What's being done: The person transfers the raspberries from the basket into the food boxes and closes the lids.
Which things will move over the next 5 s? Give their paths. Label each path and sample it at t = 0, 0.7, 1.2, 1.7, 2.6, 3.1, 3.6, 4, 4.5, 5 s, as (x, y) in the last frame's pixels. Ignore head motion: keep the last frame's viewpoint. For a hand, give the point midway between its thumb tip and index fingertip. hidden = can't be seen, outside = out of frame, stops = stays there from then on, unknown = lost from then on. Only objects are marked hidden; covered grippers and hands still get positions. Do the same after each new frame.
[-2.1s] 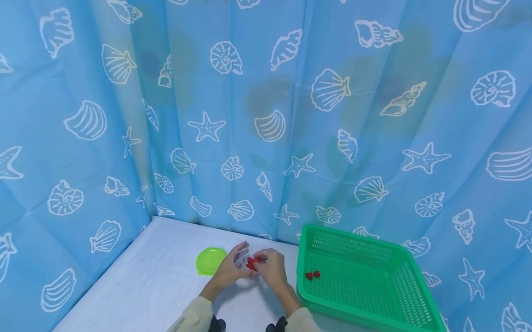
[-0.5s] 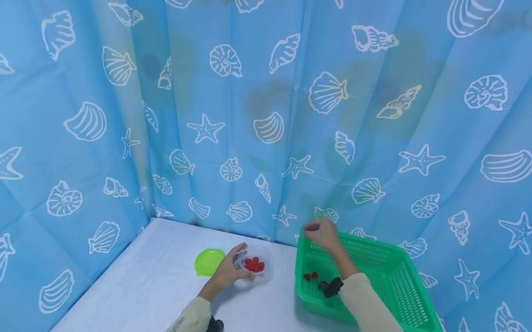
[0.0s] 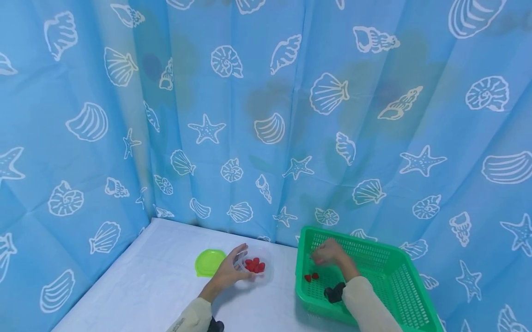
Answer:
red raspberry: (315, 276) (315, 276) (315, 276) (319, 269) (317, 243) (302, 227) (272, 235) (262, 248) (256, 255) (254, 255)
right hand: (317, 255) (317, 268) (315, 269) (319, 264) (318, 238) (303, 225) (274, 232) (263, 243) (257, 249) (256, 249)

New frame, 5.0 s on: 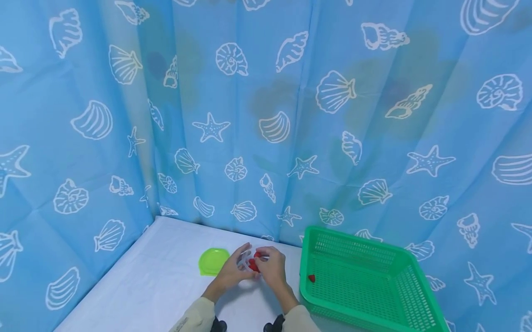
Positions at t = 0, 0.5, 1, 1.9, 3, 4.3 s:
red raspberry: (312, 278) (312, 278) (312, 278) (312, 278) (312, 278) (316, 250)
right hand: (260, 249) (260, 250) (266, 229) (321, 256) (315, 271) (314, 238)

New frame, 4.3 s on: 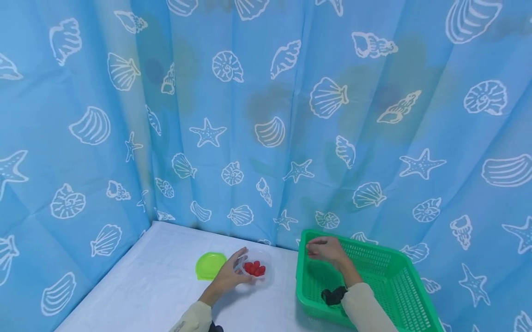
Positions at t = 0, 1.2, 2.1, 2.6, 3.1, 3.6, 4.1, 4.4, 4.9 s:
clear round food box: hidden (253, 267) (251, 266) (251, 267) (254, 265) (252, 270) (240, 276) (238, 278) (236, 282)
red raspberry: (312, 253) (263, 241) (253, 262) hidden hidden hidden hidden hidden hidden
right hand: (310, 241) (265, 238) (256, 257) (259, 256) (271, 250) (270, 258) (259, 262) stops

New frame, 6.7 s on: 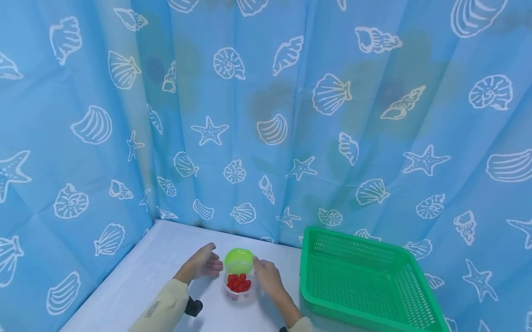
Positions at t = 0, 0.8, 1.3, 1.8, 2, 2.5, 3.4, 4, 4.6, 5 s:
lime green lid: (239, 261) (244, 262) (244, 262) (248, 257) (248, 256) (245, 253) (249, 246) (251, 274) (250, 256) (245, 261)
left hand: (223, 249) (227, 243) (226, 241) (229, 241) (231, 243) (235, 239) (240, 240) (247, 250) (242, 247) (238, 246)
right hand: (259, 256) (267, 251) (270, 251) (269, 245) (269, 245) (265, 244) (270, 240) (264, 251) (269, 247) (265, 256)

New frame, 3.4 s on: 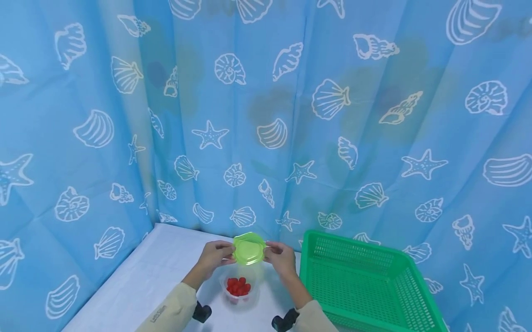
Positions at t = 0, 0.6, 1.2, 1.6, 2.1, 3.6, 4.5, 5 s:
lime green lid: (249, 249) (251, 277) (249, 260) (245, 264) (244, 273) (240, 280) (244, 269) (245, 270)
left hand: (240, 244) (247, 253) (242, 250) (238, 249) (241, 252) (232, 258) stops
right hand: (269, 243) (264, 255) (269, 250) (265, 259) (264, 264) (262, 273) (264, 263) (265, 266)

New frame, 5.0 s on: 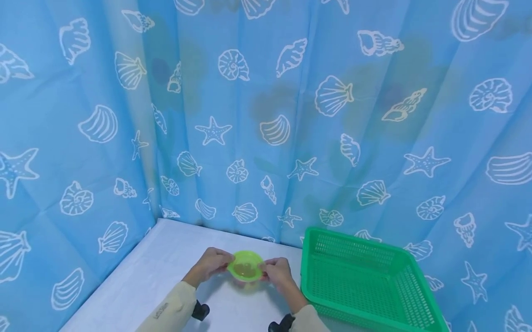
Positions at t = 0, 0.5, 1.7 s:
left hand: (238, 254) (238, 256) (242, 236)
right hand: (266, 262) (266, 260) (272, 243)

